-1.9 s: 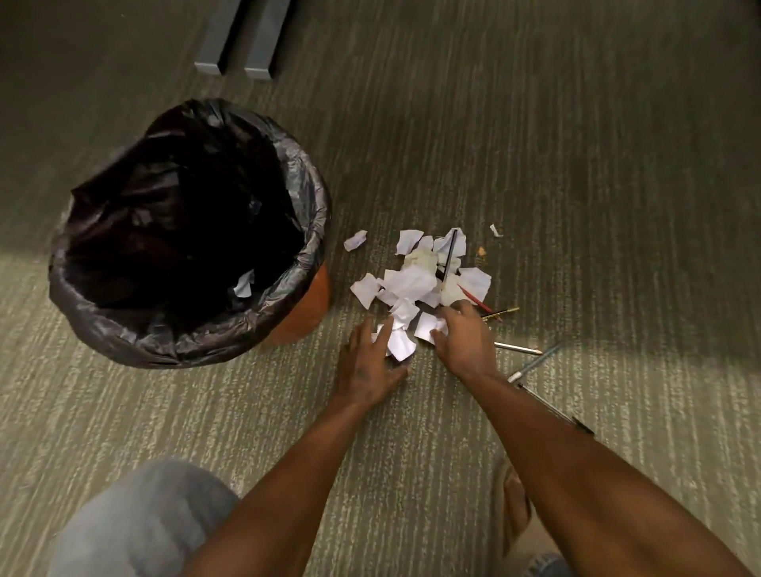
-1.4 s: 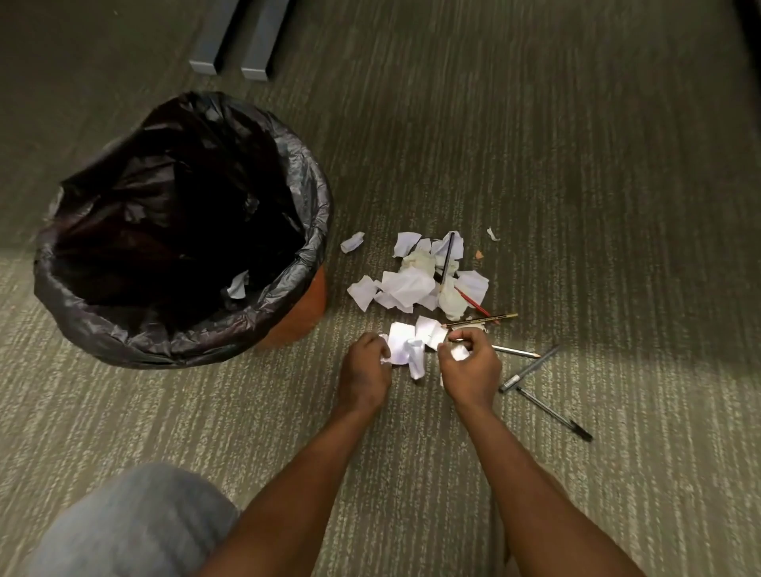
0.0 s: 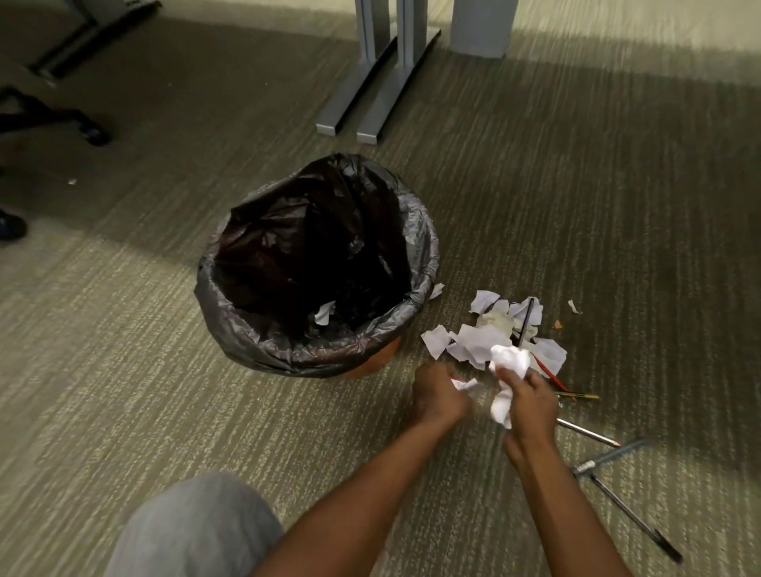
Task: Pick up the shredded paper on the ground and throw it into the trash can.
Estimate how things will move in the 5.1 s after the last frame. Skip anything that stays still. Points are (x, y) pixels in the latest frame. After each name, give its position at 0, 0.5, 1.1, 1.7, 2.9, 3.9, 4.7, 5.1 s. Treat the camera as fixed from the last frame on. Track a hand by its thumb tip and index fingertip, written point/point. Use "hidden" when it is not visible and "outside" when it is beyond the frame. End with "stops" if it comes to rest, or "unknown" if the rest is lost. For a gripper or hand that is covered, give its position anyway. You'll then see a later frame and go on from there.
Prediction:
bunch of white paper scraps: (508, 378) (359, 221) (326, 317) stops
bunch of white paper scraps: (463, 383) (310, 236) (322, 318) (322, 318) (322, 318) hidden hidden hidden
bunch of white paper scraps: (466, 343) (466, 343) (466, 343) (462, 345) (471, 369) (334, 314) stops
left hand: (472, 387)/(460, 381) (324, 242)/(317, 230) (481, 320)/(487, 306) (446, 363)/(440, 333) (498, 382)/(485, 344) (319, 263)/(308, 219) (499, 363)/(497, 335) (498, 380)/(497, 361)
right hand: (495, 367)/(500, 359) (331, 206)/(337, 197) (503, 277)/(502, 280) (478, 357)/(485, 332) (481, 341)/(486, 327) (418, 224)/(426, 227) (518, 371)/(533, 370) (522, 364)/(532, 364)

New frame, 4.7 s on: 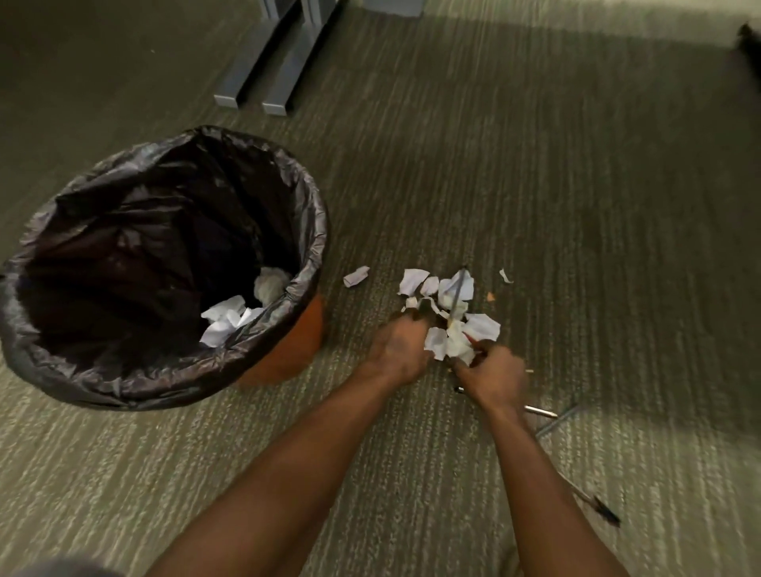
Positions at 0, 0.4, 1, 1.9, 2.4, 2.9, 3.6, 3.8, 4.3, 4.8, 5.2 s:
crumpled off-white paper scraps: (458, 341) (461, 341) (461, 345) (411, 332) (467, 346) (491, 293) (229, 318) stops
bunch of white paper scraps: (416, 283) (416, 283) (416, 283) (424, 282) (434, 301) (443, 291) (207, 325) (207, 325) (207, 325) hidden hidden
left hand: (432, 349)/(429, 318) (435, 367)/(433, 345) (368, 277)/(364, 274) (415, 275)/(409, 257) (435, 304)/(431, 284) (454, 286)/(443, 279) (70, 152)/(162, 203) (51, 154)/(132, 181) (389, 262)/(386, 240) (441, 325)/(436, 300) (438, 326)/(435, 299)
right hand: (453, 354)/(471, 351) (457, 347)/(467, 345) (470, 343)/(459, 326) (409, 333)/(408, 310) (449, 325)/(455, 339) (503, 245)/(486, 257) (153, 179)/(179, 199) (208, 128)/(213, 167) (480, 213)/(457, 228) (467, 373)/(482, 375) (490, 357)/(494, 347)

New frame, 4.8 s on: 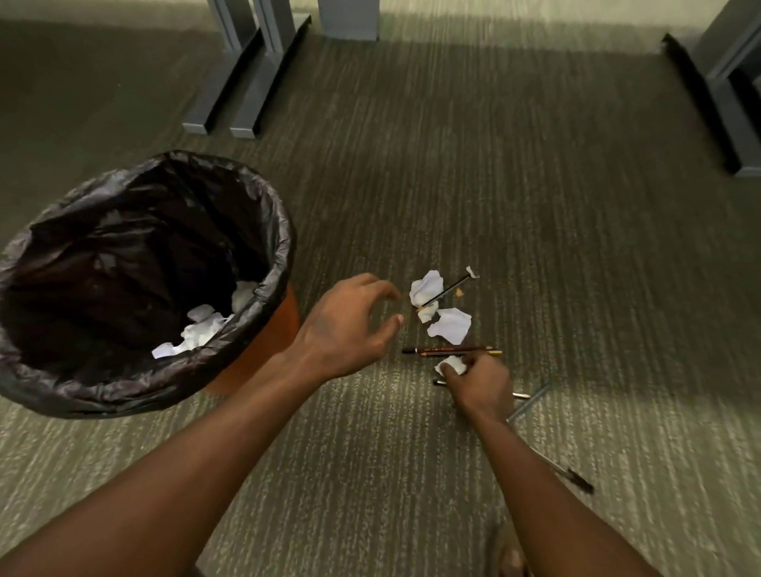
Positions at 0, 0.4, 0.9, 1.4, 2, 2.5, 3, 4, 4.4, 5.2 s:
small wad of white paper scraps: (426, 293) (426, 293) (426, 293) (433, 295) (394, 320) (359, 337) (372, 338) (381, 333) (367, 338) (368, 338)
bunch of white paper scraps: (451, 325) (451, 325) (450, 333) (498, 319) (476, 325) (476, 281) (470, 288) (495, 289) (418, 281) (452, 301)
left hand: (404, 315)/(399, 295) (403, 318)/(399, 294) (416, 312)/(409, 289) (432, 311)/(427, 267) (394, 327)/(391, 316) (359, 344)/(365, 331) (369, 348)/(376, 329) (384, 339)/(386, 324) (366, 345)/(373, 330) (374, 345)/(368, 338)
right hand: (441, 365)/(456, 366) (460, 347)/(463, 337) (434, 330)/(446, 334) (495, 319)/(501, 313) (482, 297)/(466, 309) (455, 291)/(474, 273) (461, 291)/(470, 289) (478, 284)/(479, 280) (423, 281)/(422, 285) (440, 297)/(446, 311)

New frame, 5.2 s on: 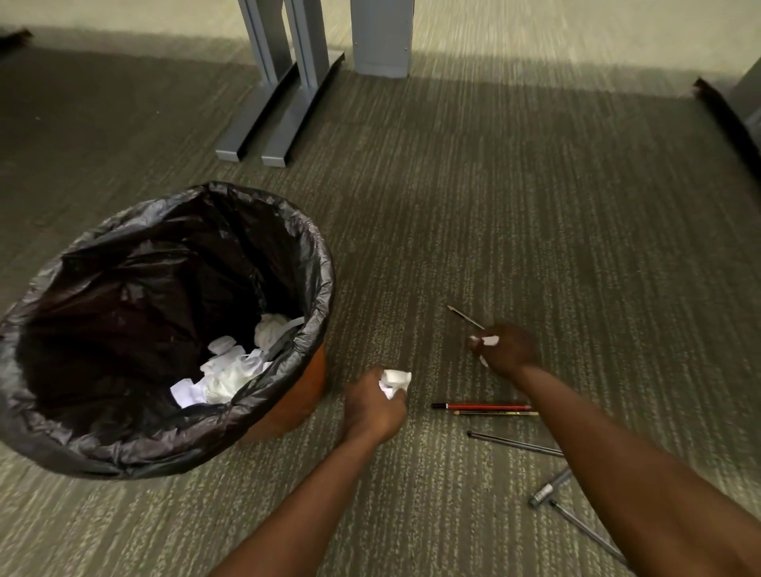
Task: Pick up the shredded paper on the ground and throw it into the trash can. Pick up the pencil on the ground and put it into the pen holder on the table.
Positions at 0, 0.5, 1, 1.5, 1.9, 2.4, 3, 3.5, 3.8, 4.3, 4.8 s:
red pencil: (482, 407) (482, 407) (482, 407) (482, 407) (482, 407) (482, 407) (482, 407) (482, 407) (494, 407) (492, 407) (534, 435)
black and gold pencil: (496, 414) (496, 414) (496, 414) (496, 414) (496, 414) (496, 414) (496, 414) (496, 414) (508, 412) (508, 399) (546, 419)
clear uncapped ballpoint pen: (517, 444) (517, 444) (517, 444) (517, 444) (517, 444) (517, 444) (532, 446) (594, 439) (597, 457) (587, 448) (568, 438)
small wad of white paper scraps: (395, 382) (326, 259) (209, 375) (209, 375) (209, 375) hidden hidden hidden hidden hidden hidden
bunch of white paper scraps: (485, 344) (398, 221) (206, 372) (206, 372) (206, 372) hidden hidden hidden hidden hidden hidden
left hand: (402, 390)/(395, 382) (361, 261)/(350, 224) (203, 304)/(140, 266) (232, 261)/(202, 232) (357, 268)/(365, 263) (531, 442)/(517, 444) (511, 439)/(521, 432) (589, 465)/(592, 457) (482, 414)/(484, 402) (481, 413)/(484, 404) (548, 440)/(547, 425)
right hand: (472, 339)/(479, 355) (369, 193)/(365, 190) (172, 260)/(194, 237) (256, 253)/(248, 249) (416, 284)/(416, 277) (623, 494)/(623, 493) (608, 479)/(606, 476) (589, 446)/(577, 447) (597, 444)/(589, 445) (584, 434)/(577, 436) (575, 425)/(560, 420)

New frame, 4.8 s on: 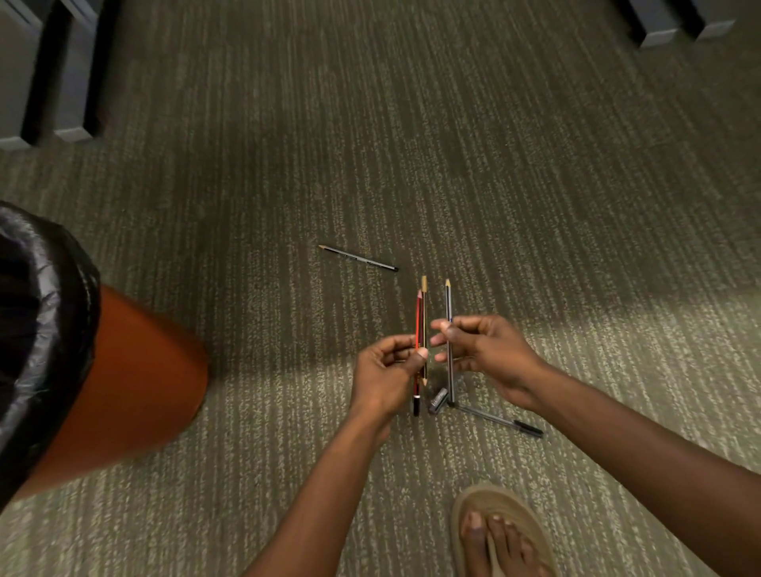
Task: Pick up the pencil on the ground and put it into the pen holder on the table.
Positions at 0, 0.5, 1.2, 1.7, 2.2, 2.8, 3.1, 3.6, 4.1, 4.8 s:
red pencil: (419, 351) (421, 352) (424, 353) (431, 339) (437, 324) (449, 338) (455, 343) (471, 308) (414, 291) hidden
black and gold pencil: (424, 333) (442, 334) (440, 314) (440, 342) (445, 317) (457, 340) (464, 345) (454, 325) (433, 282) hidden
clear uncapped ballpoint pen: (449, 343) (454, 340) (429, 324) (434, 348) (446, 335) (462, 340) (470, 344) (472, 338) (456, 280) hidden
clear uncapped ballpoint pen: (358, 258) (358, 258) (358, 258) (358, 258) (358, 258) (358, 259) (360, 256) (464, 326) (447, 280) hidden
left hand: (425, 354)/(421, 340) (429, 353)/(418, 331) (436, 360)/(434, 331) (431, 362)/(426, 333) (431, 337)/(428, 324) (378, 250)/(367, 260) (371, 257)/(353, 261) (461, 335)/(460, 327) (431, 338)/(385, 292) unknown
right hand: (444, 332)/(433, 330) (445, 330)/(440, 331) (451, 334)/(443, 314) (455, 339)/(441, 327) (440, 331)/(433, 330) (457, 326)/(448, 317) (465, 333)/(456, 322) (466, 317)/(456, 313) (436, 254)/(400, 247) unknown

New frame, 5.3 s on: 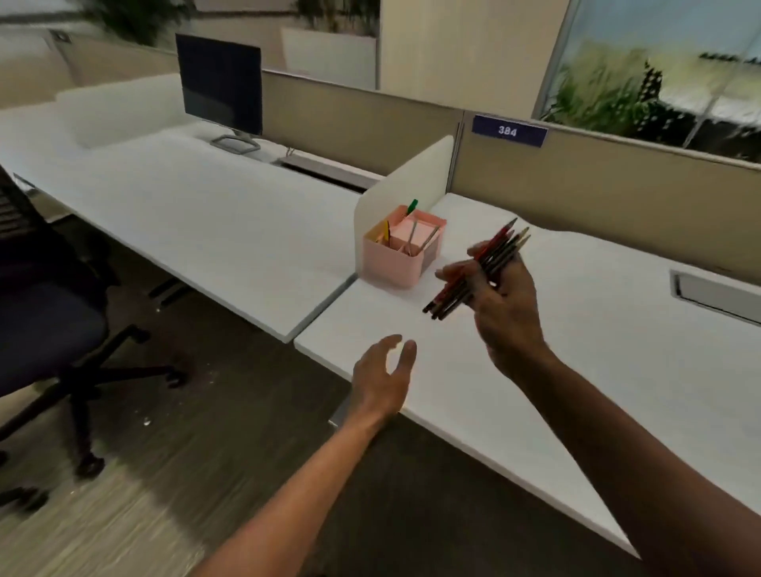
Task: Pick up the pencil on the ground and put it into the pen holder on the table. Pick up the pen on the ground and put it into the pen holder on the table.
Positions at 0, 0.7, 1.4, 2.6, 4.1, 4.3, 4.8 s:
red pencil: (471, 264) (422, 223) (410, 236) hidden hidden hidden hidden
black and gold pencil: (478, 271) (424, 223) (413, 237) hidden hidden hidden hidden
clear uncapped ballpoint pen: (485, 275) (426, 225) (414, 238) hidden hidden hidden hidden
clear uncapped ballpoint pen: (482, 272) (425, 224) (413, 237) hidden hidden hidden hidden
left hand: (413, 341)/(404, 333) (402, 327)/(380, 307) (399, 330)/(379, 309) outside outside outside outside
right hand: (471, 260)/(466, 249) (414, 223)/(417, 221) (434, 235)/(437, 226) outside outside outside outside

